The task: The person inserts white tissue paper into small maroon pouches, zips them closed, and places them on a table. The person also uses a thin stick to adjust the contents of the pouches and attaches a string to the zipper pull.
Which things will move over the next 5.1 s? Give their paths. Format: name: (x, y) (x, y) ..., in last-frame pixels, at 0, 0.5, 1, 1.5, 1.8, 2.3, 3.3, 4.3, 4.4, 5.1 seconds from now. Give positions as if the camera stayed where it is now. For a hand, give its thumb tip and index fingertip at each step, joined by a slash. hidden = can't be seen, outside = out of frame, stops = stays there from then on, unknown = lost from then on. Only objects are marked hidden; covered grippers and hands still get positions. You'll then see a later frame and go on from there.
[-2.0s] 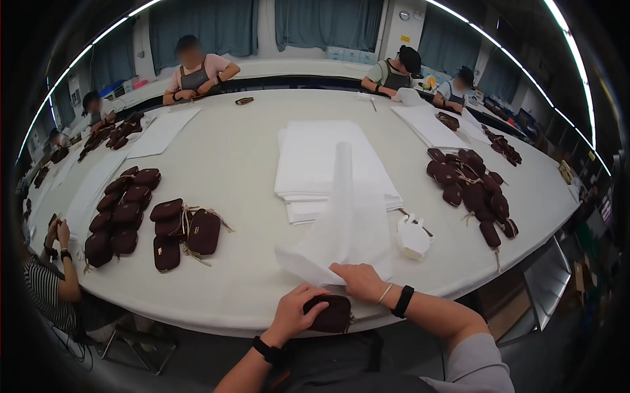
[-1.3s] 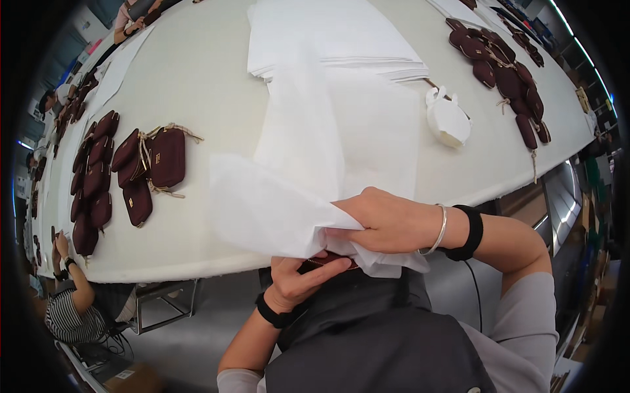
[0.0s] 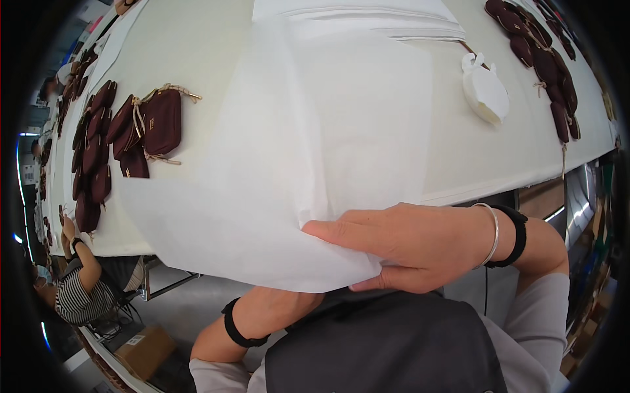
maroon zip pouch: hidden (365, 279) (373, 302) (367, 295) (376, 304) (375, 297) (373, 306) (348, 261) (350, 250) (350, 263)
white tissue paper sheet: (285, 182) (332, 175) (359, 192) (360, 190) (388, 200) (395, 194) (403, 188) (404, 163) (408, 158) (396, 146)
left hand: (329, 266)/(343, 251) (359, 285)/(364, 272) (368, 305)/(381, 292) (365, 300)/(371, 288) (365, 308)/(375, 297) (355, 303)/(359, 281) (348, 304)/(345, 291) (348, 299)/(352, 246) (361, 280)/(356, 238) (346, 270)/(345, 243)
right hand: (363, 286)/(311, 229) (377, 262)/(384, 256) (382, 291)/(388, 285) (394, 298)/(380, 278) (375, 287)/(393, 294) (377, 289)/(384, 288) (388, 333)/(355, 295) (353, 283)/(334, 251) (357, 272)/(340, 248) (363, 291)/(339, 247)

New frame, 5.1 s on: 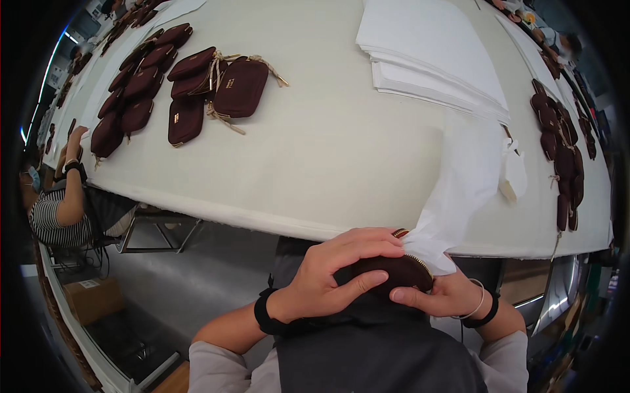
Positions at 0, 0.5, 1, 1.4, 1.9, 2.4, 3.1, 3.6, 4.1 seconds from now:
maroon zip pouch: (392, 273) (368, 312) (370, 320) (375, 321) (379, 304) (384, 218) (393, 213) (400, 233) (399, 254)
white tissue paper sheet: (455, 192) (416, 222) (413, 228) (401, 232) (409, 210) (381, 110) (392, 123) (384, 132) (387, 138)
left hand: (386, 279)/(395, 255) (365, 318)/(370, 310) (360, 326)/(360, 311) (369, 321)/(370, 308) (373, 293)/(369, 281) (377, 238)/(380, 220) (380, 237)/(401, 186) (404, 222)/(393, 207) (408, 219)/(382, 253)
right hand: (395, 300)/(384, 258) (392, 316)/(374, 314) (382, 313)/(367, 302) (389, 361)/(360, 322) (388, 330)/(366, 301) (381, 225)/(382, 217) (418, 233)/(393, 221) (423, 213)/(427, 205) (420, 220)/(419, 216)

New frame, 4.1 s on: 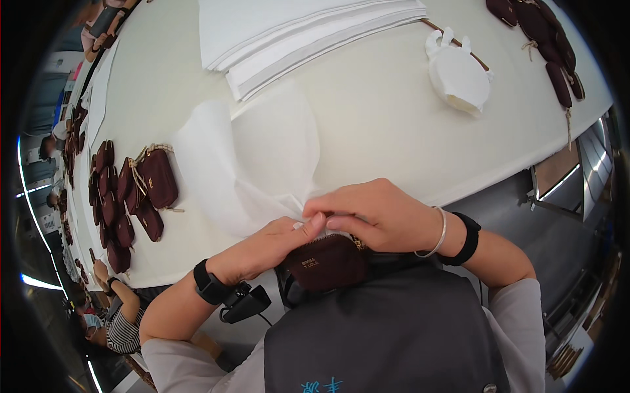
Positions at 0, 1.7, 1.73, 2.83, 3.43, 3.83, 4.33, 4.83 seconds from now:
maroon zip pouch: (325, 263) (337, 262) (337, 260) (333, 281) (334, 292) (337, 281) (315, 213) (321, 229)
white tissue paper sheet: (256, 162) (259, 175) (256, 173) (256, 173) (250, 203) (255, 195) (269, 121) (279, 134)
left hand: (325, 221)/(322, 259) (335, 280)/(317, 277) (332, 276)/(319, 273) (337, 296)/(335, 278) (333, 312)/(329, 303) (336, 295)/(329, 287) (292, 208)/(294, 190) (294, 213)/(300, 205)
right hand: (330, 222)/(327, 219) (345, 248)/(341, 237) (345, 244)/(340, 233) (344, 286)/(346, 277) (333, 289)/(327, 281) (332, 274)/(324, 266) (343, 208)/(339, 191) (351, 187)/(356, 181)

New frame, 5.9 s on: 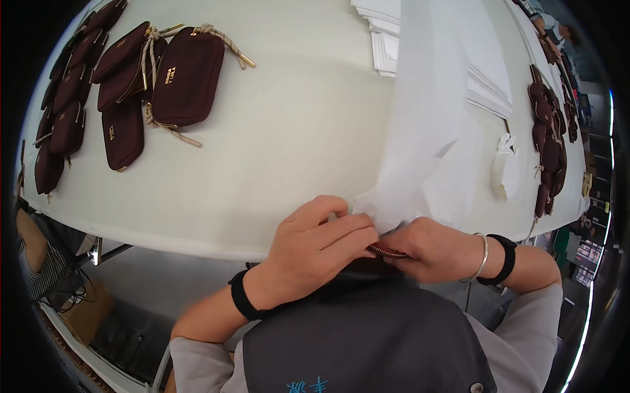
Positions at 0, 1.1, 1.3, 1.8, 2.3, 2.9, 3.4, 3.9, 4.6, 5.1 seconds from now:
maroon zip pouch: (374, 261) (379, 273) (373, 276) (343, 288) (361, 281) (370, 287) (364, 244) (370, 233) (379, 249) (375, 287)
white tissue paper sheet: (423, 147) (393, 170) (388, 183) (381, 214) (374, 207) (380, 228) (388, 201) (397, 164) (390, 175) (378, 226)
left hand: (365, 248)/(368, 237) (345, 259)/(355, 255) (345, 261)/(352, 257) (347, 281)/(353, 272) (356, 277)/(352, 266) (356, 286)/(359, 273) (327, 236)/(325, 201) (366, 242)/(347, 179) (372, 257)/(367, 229) (384, 295)/(365, 279)
right hand: (392, 260)/(386, 259) (395, 220)/(393, 210) (411, 249)/(409, 241) (374, 279)/(364, 279) (386, 273)/(378, 253) (393, 304)/(382, 294) (368, 266)/(383, 264) (383, 249)/(385, 233) (410, 228)/(417, 209) (389, 272)/(382, 261)

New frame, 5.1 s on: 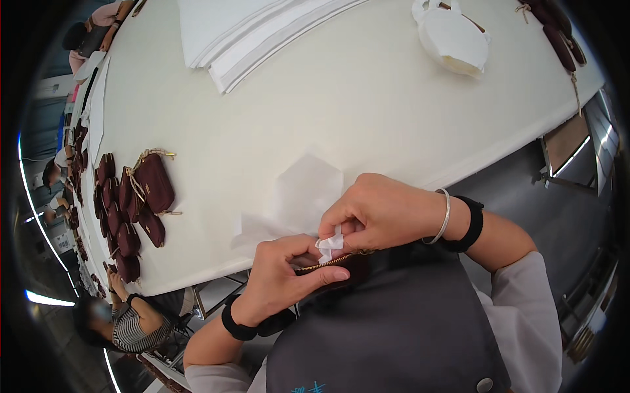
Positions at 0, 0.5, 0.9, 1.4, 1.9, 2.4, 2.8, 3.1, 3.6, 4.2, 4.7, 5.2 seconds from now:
maroon zip pouch: (330, 267) (328, 275) (339, 280) (320, 219) (318, 212) (334, 218) (339, 260) (352, 261) (347, 257) (335, 271) (341, 270) (359, 268)
white tissue paper sheet: (300, 206) (296, 223) (296, 252) (297, 162) (292, 162) (319, 165) (345, 240) (335, 231) (334, 207) (321, 249) hidden hidden
left hand: (345, 273)/(321, 260) (320, 263)/(331, 256) (342, 312)/(344, 280) (321, 236)/(317, 206) (295, 194)/(288, 180) (304, 184)/(304, 184) (346, 245)/(335, 233) (347, 255)/(334, 242) (340, 239)/(335, 230) (334, 276)/(325, 250) (322, 283)/(323, 271) (336, 278)/(335, 269)
right hand: (339, 246)/(330, 237) (346, 271)/(334, 258) (346, 278)/(343, 267) (343, 212)/(342, 199) (353, 199)/(347, 185) (355, 218)/(356, 204) (363, 233)/(337, 209) (352, 234)/(334, 221) (339, 236)/(336, 230) (351, 280)/(349, 270) (374, 270)/(358, 259) (395, 265)/(392, 252)

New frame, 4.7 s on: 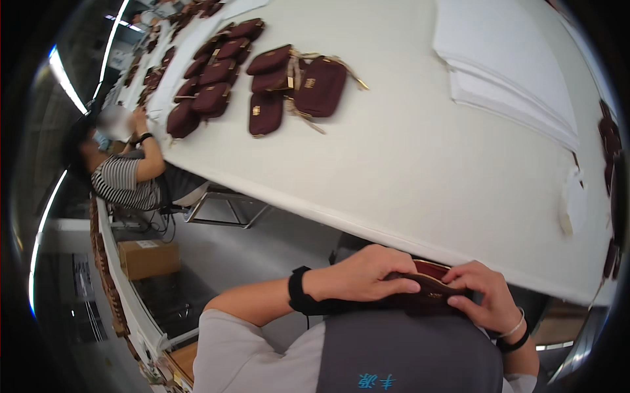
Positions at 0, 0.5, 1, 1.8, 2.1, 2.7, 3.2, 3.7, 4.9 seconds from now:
maroon zip pouch: (431, 290) (432, 297) (478, 194) (475, 203) (488, 231) (456, 192) (429, 178) (424, 181) (431, 184)
thin wooden stick: (577, 165) (577, 165) (577, 165) (577, 165) (577, 165) (577, 165) (576, 186) (589, 200) (455, 232)
left hand: (414, 290)/(414, 281) (421, 293)/(415, 286) (465, 176)/(445, 130) (478, 248)/(471, 160) (488, 258)/(501, 186) (459, 218)/(462, 179) (434, 186)/(433, 165) (422, 233)/(424, 143) (435, 197)/(444, 160)
right hand: (449, 305)/(449, 290) (453, 312)/(456, 302) (500, 214)/(494, 211) (486, 226)/(473, 201) (505, 243)/(483, 209) (470, 228)/(457, 203) (579, 207)/(583, 203) (604, 237)/(602, 240) (473, 258)/(469, 257)

